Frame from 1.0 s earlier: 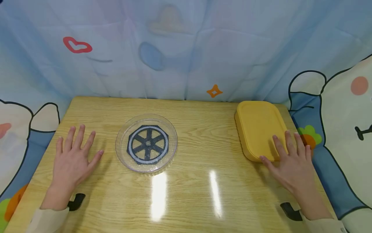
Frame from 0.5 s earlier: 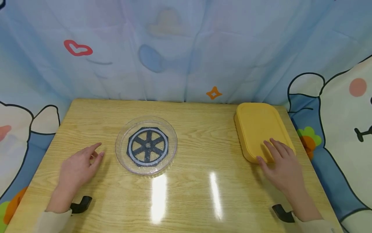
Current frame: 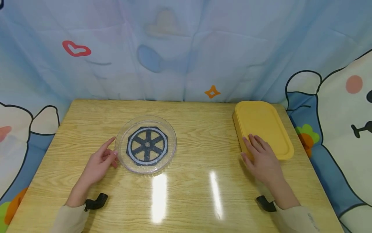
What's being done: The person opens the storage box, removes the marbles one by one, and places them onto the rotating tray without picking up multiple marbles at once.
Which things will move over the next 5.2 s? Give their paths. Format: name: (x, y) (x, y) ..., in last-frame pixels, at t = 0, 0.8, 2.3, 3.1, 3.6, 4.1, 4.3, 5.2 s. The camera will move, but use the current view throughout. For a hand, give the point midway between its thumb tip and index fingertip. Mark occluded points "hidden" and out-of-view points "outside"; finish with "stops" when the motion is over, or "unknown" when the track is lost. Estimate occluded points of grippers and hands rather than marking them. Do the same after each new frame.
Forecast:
yellow storage box: (259, 135) (256, 134) (227, 142) stops
yellow box lid: (263, 130) (258, 130) (228, 139) (235, 133) (262, 127) (272, 131) (273, 136) (266, 141)
left hand: (129, 143) (135, 145) (139, 144) stops
right hand: (251, 145) (245, 147) (218, 158) (236, 148) (290, 133) (313, 139) (310, 143) (299, 150)

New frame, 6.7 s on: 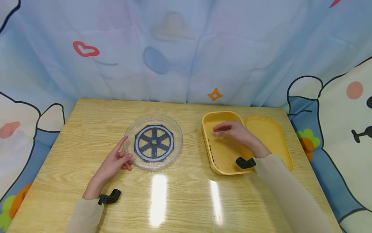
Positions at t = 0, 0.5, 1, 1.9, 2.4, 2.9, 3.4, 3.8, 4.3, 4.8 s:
green glass marble: hidden hidden (209, 140) (208, 124) (183, 132) (166, 143) (154, 154) (145, 164) stops
right hand: (224, 131) (217, 139) (217, 139) (216, 125) (194, 132) (177, 143) (182, 135) (203, 123) (221, 127) (219, 142)

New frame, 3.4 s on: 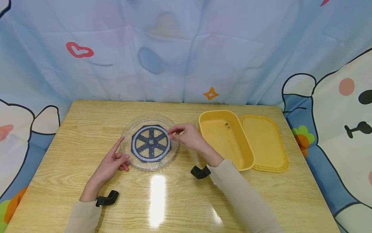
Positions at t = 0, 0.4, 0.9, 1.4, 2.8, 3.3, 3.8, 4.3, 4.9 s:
green glass marble: (151, 154) (142, 164) stops
yellow-green glass marble: hidden hidden hidden hidden (211, 134) (205, 123) (177, 132) (162, 142) (150, 161)
right hand: (179, 134) (199, 122) (218, 126) (216, 141) (219, 133) (213, 123) (186, 132) (173, 142) (183, 136)

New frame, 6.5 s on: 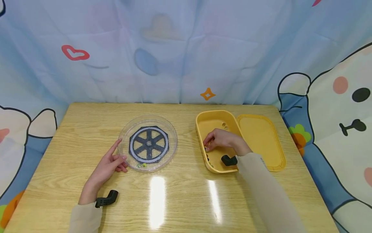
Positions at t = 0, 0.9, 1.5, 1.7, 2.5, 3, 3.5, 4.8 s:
blue glass marble: (206, 148) (205, 139) (187, 132) (172, 136) (158, 155) (149, 167) stops
right hand: (214, 147) (215, 139) (197, 133) (183, 136) (174, 142) (194, 131) (212, 130) (215, 151)

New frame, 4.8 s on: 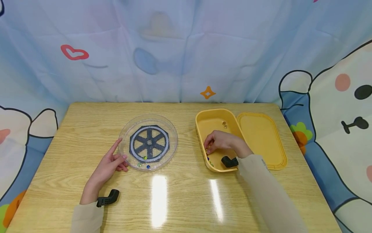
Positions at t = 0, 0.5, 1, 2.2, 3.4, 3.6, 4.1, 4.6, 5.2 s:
yellow glass marble: (207, 151) (206, 147) (205, 135) (161, 144) (155, 165) stops
right hand: (216, 150) (215, 146) (214, 134) (172, 144) (199, 132) (206, 132) (215, 143) (217, 152) (217, 153)

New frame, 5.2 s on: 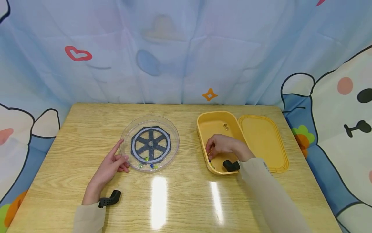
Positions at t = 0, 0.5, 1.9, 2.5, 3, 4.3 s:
red glass marble: (209, 156) (209, 155) (180, 138) (158, 149) hidden (131, 144)
right hand: (218, 155) (218, 155) (191, 139) (170, 149) (179, 141) (218, 156)

